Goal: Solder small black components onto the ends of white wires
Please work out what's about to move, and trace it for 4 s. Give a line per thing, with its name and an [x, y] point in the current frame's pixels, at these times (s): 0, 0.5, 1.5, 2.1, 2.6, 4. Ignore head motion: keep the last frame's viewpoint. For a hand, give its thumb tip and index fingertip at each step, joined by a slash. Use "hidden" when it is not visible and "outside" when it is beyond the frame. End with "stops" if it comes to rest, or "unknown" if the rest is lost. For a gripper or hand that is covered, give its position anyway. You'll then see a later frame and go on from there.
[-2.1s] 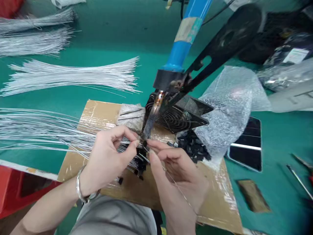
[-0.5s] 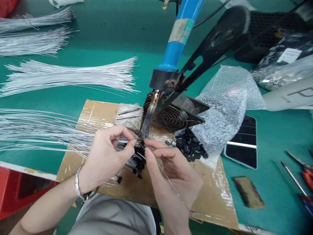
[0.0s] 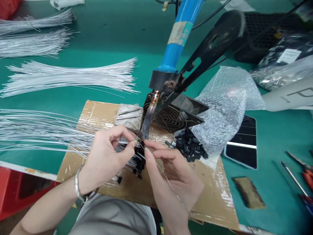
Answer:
thin silver solder wire: [169, 183] [168, 182] [166, 181] [179, 173] hidden hidden
left hand: [133, 143]/[134, 148] [134, 143]/[135, 147] [133, 143]/[134, 148] [130, 143]/[130, 148] [103, 119]/[107, 118] [66, 125]/[73, 124]
right hand: [149, 151]/[150, 159] [147, 150]/[148, 158] [146, 152]/[146, 158] [167, 147]/[165, 151] unknown

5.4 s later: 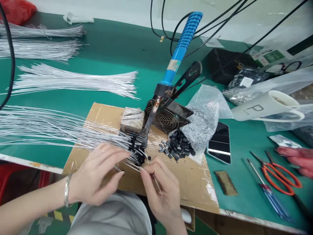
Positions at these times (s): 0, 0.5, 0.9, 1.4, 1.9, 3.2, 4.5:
white wire: [116, 168] [129, 162] [128, 156] [129, 157] stops
thin silver solder wire: [157, 184] [160, 173] [169, 177] [164, 174] [165, 170] [165, 174] [163, 173]
left hand: [117, 167]/[131, 155] [137, 162]/[137, 171] [138, 156]/[136, 163] [138, 156]/[135, 164] [138, 159]/[136, 168] [137, 157]/[134, 166] [137, 156]/[136, 166]
right hand: [144, 168]/[144, 182] [162, 163]/[145, 172] [155, 158]/[145, 158] [144, 159]/[141, 159] [146, 160]/[143, 165] [146, 159]/[141, 161] [148, 157]/[143, 162]

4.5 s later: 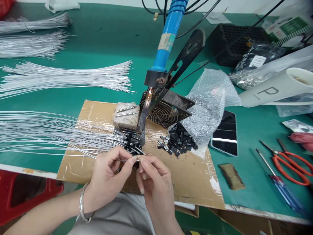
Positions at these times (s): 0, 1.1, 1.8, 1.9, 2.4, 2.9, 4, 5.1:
thin silver solder wire: [159, 175] [165, 180] [168, 175] [168, 175] [168, 178] [167, 177] [165, 179] [183, 172]
left hand: [131, 157]/[131, 167] [132, 156]/[134, 164] [133, 161]/[136, 170] [133, 161]/[136, 171] [131, 158]/[133, 166] [131, 160]/[135, 168] [132, 157]/[133, 166] [129, 154]/[131, 159]
right hand: [142, 158]/[138, 163] [140, 160]/[137, 161] [143, 164]/[141, 169] [142, 163]/[142, 170] [143, 161]/[139, 165] [144, 161]/[140, 166] [144, 160]/[139, 163] [160, 140]/[161, 144]

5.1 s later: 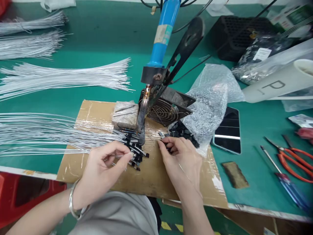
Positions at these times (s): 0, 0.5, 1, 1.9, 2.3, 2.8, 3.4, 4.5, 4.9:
white wire: [118, 155] [118, 154] [120, 152] [123, 154] [123, 153] [122, 147] [122, 139] [121, 134] [121, 134]
thin silver solder wire: [184, 172] [188, 173] [175, 175] [167, 175] [168, 183] [169, 182] [169, 171] [168, 164] [168, 164]
small black component: [163, 139] [155, 151] [145, 153] [138, 154] [138, 154] [136, 147] [136, 139] [136, 132] [136, 132]
left hand: [128, 154]/[130, 160] [129, 151]/[130, 157] [132, 151]/[132, 154] [135, 152]/[135, 159] [135, 152]/[135, 158] [133, 147]/[132, 151] [132, 138]/[132, 143] [132, 133]/[132, 137] [132, 133]/[133, 137]
right hand: [161, 139]/[162, 143] [158, 149]/[159, 150] [146, 149]/[146, 151] [141, 151]/[140, 154] [155, 152]/[142, 148] [155, 156]/[154, 169] [147, 149]/[150, 159] [148, 143]/[151, 153] [148, 143]/[152, 153]

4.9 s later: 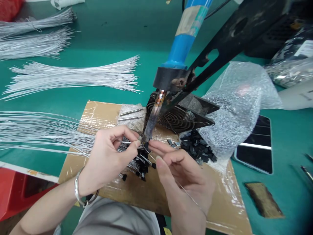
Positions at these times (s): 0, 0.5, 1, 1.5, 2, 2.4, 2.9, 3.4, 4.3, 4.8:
thin silver solder wire: [180, 186] [180, 187] [179, 186] [180, 188] [179, 188] [179, 188] [177, 188] [176, 189] stops
right hand: [156, 156]/[160, 170] [157, 154]/[160, 168] [156, 154]/[159, 168] [156, 154]/[158, 168] [154, 153]/[157, 168] [154, 154]/[156, 168] [152, 155]/[154, 166] stops

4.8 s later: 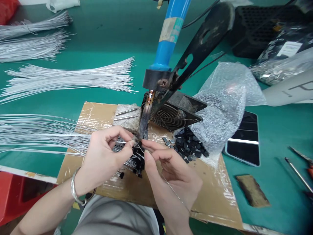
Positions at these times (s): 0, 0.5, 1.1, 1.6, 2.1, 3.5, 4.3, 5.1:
thin silver solder wire: [168, 183] [169, 183] [168, 183] [168, 184] [167, 184] [166, 185] [222, 194] [216, 191]
left hand: [132, 143]/[133, 147] [132, 143]/[134, 147] [132, 143]/[134, 147] [132, 144]/[134, 148] [131, 143]/[133, 148] [132, 144]/[133, 148] [93, 102]/[98, 102] [92, 94]/[92, 86]
right hand: [148, 152]/[148, 163] [147, 152]/[148, 163] [147, 151]/[147, 161] [147, 152]/[147, 162] [146, 152]/[147, 162] [146, 152]/[146, 161] [201, 159]/[202, 165] [197, 158]/[198, 163]

